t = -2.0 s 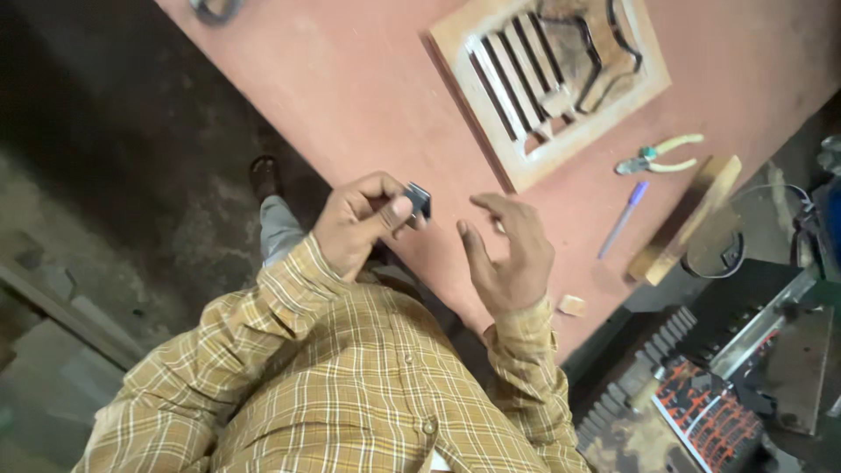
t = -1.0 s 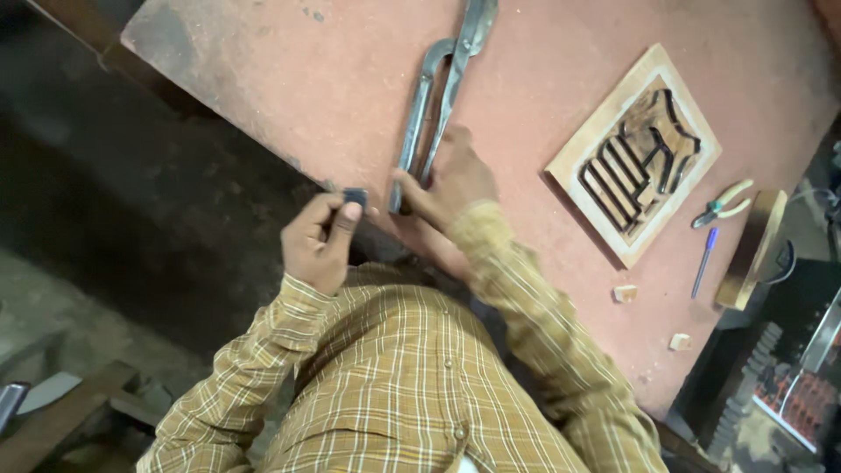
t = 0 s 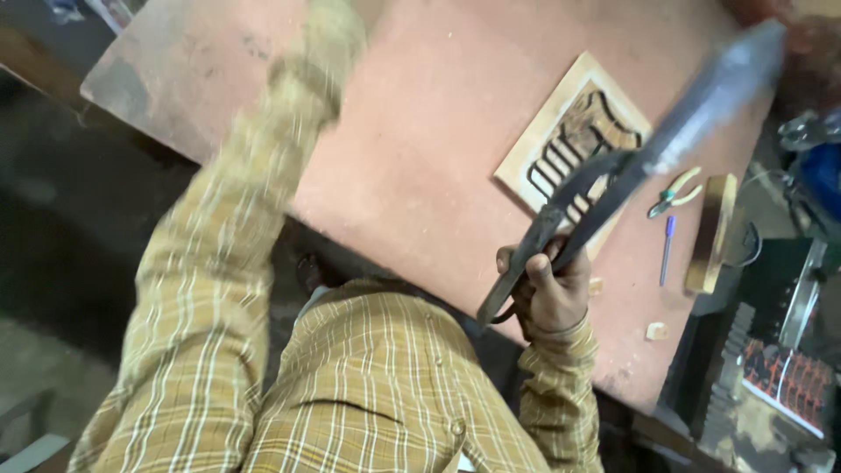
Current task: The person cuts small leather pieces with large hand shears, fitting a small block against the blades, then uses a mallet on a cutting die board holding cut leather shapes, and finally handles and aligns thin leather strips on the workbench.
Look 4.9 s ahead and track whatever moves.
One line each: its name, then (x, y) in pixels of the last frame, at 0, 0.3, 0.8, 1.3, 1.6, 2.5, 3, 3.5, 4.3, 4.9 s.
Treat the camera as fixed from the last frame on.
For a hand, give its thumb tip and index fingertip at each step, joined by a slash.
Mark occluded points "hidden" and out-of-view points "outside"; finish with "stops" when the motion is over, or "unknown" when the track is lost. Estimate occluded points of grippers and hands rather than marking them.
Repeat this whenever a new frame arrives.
small bent dark steel strip: (422, 228) (456, 232) (442, 213) outside outside (440, 68) (435, 62) (434, 42) (447, 43) (453, 46)
large steel hand shears: (628, 171) (650, 175) (561, 176) (458, 119) (430, 101) (444, 105) (442, 99) (442, 96) (451, 94) (457, 97)
left hand: (455, 58)/outside (454, 267)/(460, 209) (450, 273)/(458, 219) (359, 0)/outside outside (440, 89)/(438, 56) (443, 79)/(435, 45) (447, 50)/(438, 14) (457, 57)/(448, 18) (468, 64)/(463, 22)
right hand: (535, 253)/(541, 249) (532, 245)/(535, 233) (473, 255)/(489, 244) (452, 218)/(456, 208) (438, 207)/(433, 192) (424, 166)/(413, 130) (419, 175)/(403, 156) (426, 185)/(408, 161) (433, 188)/(410, 156) (435, 185)/(414, 155)

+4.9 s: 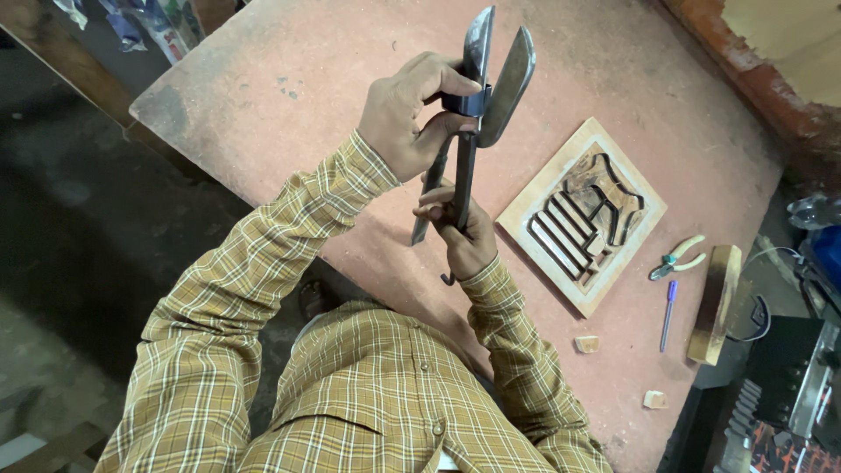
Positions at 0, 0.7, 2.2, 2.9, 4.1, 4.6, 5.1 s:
small bent dark steel strip: (464, 102) (470, 102) (453, 118) (462, 129) (452, 117) (444, 103) (350, 38)
large steel hand shears: (465, 147) (469, 149) (447, 160) (456, 158) (448, 155) (444, 135) (402, 158)
left hand: (476, 119)/(474, 83) (477, 118)/(475, 84) (447, 128)/(444, 102) (464, 136)/(468, 107) (451, 129)/(452, 95) (442, 114)/(438, 86) (361, 45)/(341, 17)
right hand: (439, 226)/(422, 196) (443, 221)/(427, 189) (384, 238)/(404, 199) (422, 209)/(423, 166) (386, 225)/(408, 179) (388, 191)/(413, 192) (364, 200)/(371, 210)

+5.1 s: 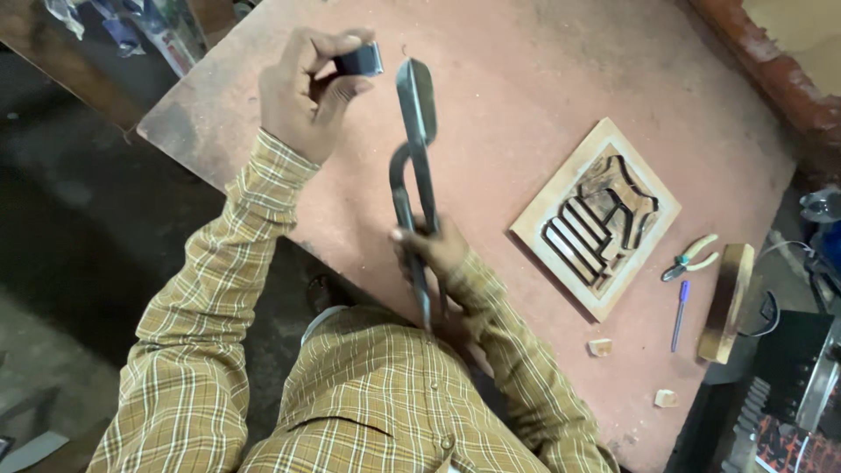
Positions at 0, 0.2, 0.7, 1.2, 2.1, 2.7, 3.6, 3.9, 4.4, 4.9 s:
small bent dark steel strip: (360, 60) (369, 81) (400, 212) (573, 366) (617, 276) (574, 240) (553, 235) stops
large steel hand shears: (414, 177) (382, 164) (418, 245) stops
wooden cutting die board: (597, 219) (597, 219) (597, 219) (597, 219) (624, 252) (608, 240) stops
long wooden mallet bar: (727, 304) (727, 304) (727, 304) (727, 304) (727, 304) (727, 304) (727, 304) (743, 301) (623, 247) (587, 254)
left hand: (371, 67)/(350, 40) (377, 99)/(356, 70) (399, 226)/(386, 205) (521, 328)/(533, 307) (557, 280)/(609, 216) (544, 252)/(558, 218) (538, 255)/(544, 222) (535, 253)/(545, 222) (540, 249)/(547, 221) (530, 245)/(537, 232)
right hand: (376, 223)/(383, 231) (339, 173)/(361, 181) (397, 241)/(431, 207) (561, 371)/(573, 353) (588, 258)/(611, 231) (557, 235)/(569, 213) (731, 285)/(790, 290) (717, 289)/(728, 299) (612, 296)/(644, 259) (588, 302)/(611, 261)

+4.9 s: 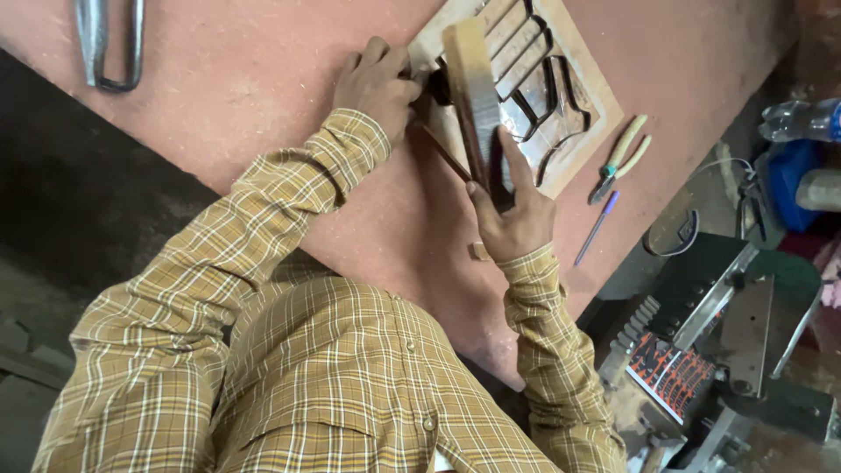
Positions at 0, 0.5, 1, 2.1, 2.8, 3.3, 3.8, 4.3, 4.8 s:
wooden cutting die board: (513, 95) (513, 95) (513, 95) (513, 95) (513, 95) (513, 95) (513, 95) (513, 95) (495, 88)
long wooden mallet bar: (478, 116) (517, 139) (502, 136) (577, 114) (539, 129) (572, 339) (555, 326) (555, 325) (512, 291)
small wooden block: (480, 251) (480, 251) (480, 251) (480, 251) (480, 251) (467, 207) (451, 155) (435, 102) (436, 135)
left hand: (413, 100)/(425, 82) (455, 100)/(449, 45) (452, 103)/(447, 49) (403, 127)/(396, 91) (397, 134)/(396, 115) (461, 238)/(489, 219) unknown
right hand: (471, 186)/(507, 128) (489, 208)/(538, 157) (483, 200)/(530, 149) (504, 185)/(561, 144) (501, 210)/(550, 174) (523, 298)/(536, 299) (505, 285)/(524, 287) (503, 284)/(523, 286) (483, 300)/(515, 298)

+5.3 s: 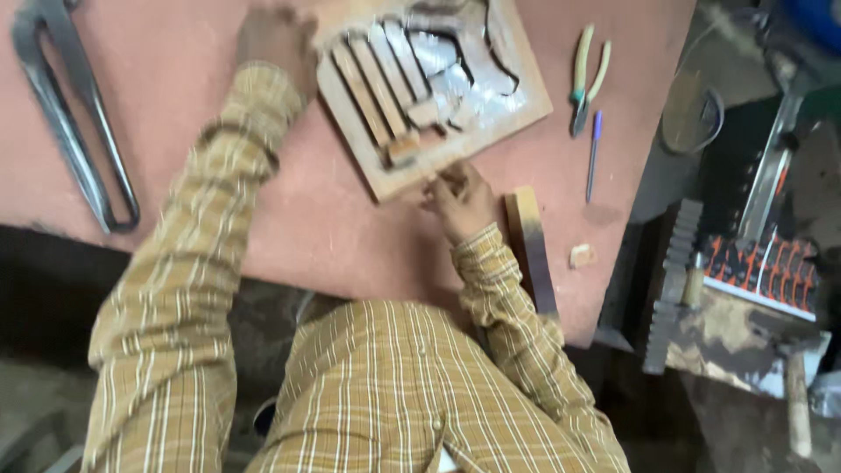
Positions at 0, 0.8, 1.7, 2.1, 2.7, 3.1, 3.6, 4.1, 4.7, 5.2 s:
wooden cutting die board: (420, 72) (304, 158) (336, 207) stops
long wooden mallet bar: (532, 260) (532, 260) (532, 260) (532, 260) (532, 260) (526, 259) (521, 251) (478, 205) (437, 179) (455, 156)
small wooden block: (403, 148) (388, 105) (386, 130) (386, 124) (400, 127) (405, 134) (403, 133) (399, 133) (386, 138) (395, 136)
left hand: (329, 56)/(319, 30) (258, 216)/(230, 192) (385, 143)/(380, 96) (394, 154)/(393, 106) (405, 154)/(409, 102) (404, 144)/(393, 133) (396, 142)/(390, 134) (402, 146)/(393, 127) (395, 149)/(389, 128) (393, 147)/(386, 137)
right hand: (424, 158)/(432, 140) (367, 113)/(368, 76) (391, 131)/(377, 105) (377, 119)/(374, 102) (404, 128)/(395, 82) (505, 280)/(548, 261) (500, 282)/(503, 265) (457, 260)/(478, 215) (433, 231)/(462, 182) (442, 205)/(469, 164)

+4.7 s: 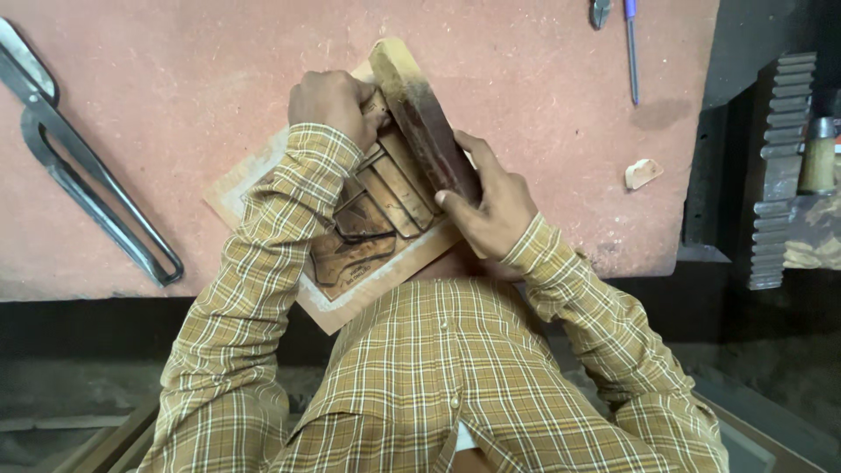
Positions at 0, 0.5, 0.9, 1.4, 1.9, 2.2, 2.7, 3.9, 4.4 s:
wooden cutting die board: (350, 188) (350, 188) (350, 188) (350, 188) (350, 188) (350, 186) (315, 93) (298, 90) (298, 90)
long wooden mallet bar: (427, 138) (436, 106) (429, 112) (416, 114) (508, 74) (550, 103) (477, 42) outside (401, 30)
left hand: (387, 112)/(375, 92) (385, 110)/(374, 103) (382, 109)/(375, 100) (373, 112)/(370, 98) (379, 152)/(366, 112) (382, 301)/(362, 250) (318, 180)/(333, 150) (314, 181)/(323, 158) (316, 195)/(317, 158)
right hand: (447, 192)/(465, 127) (446, 163)/(466, 104) (445, 160)/(461, 104) (451, 156)/(465, 103) (524, 158)/(516, 100) (533, 168)/(536, 158) (525, 116)/(550, 76) (468, 60)/outside (473, 95)/(472, 26)

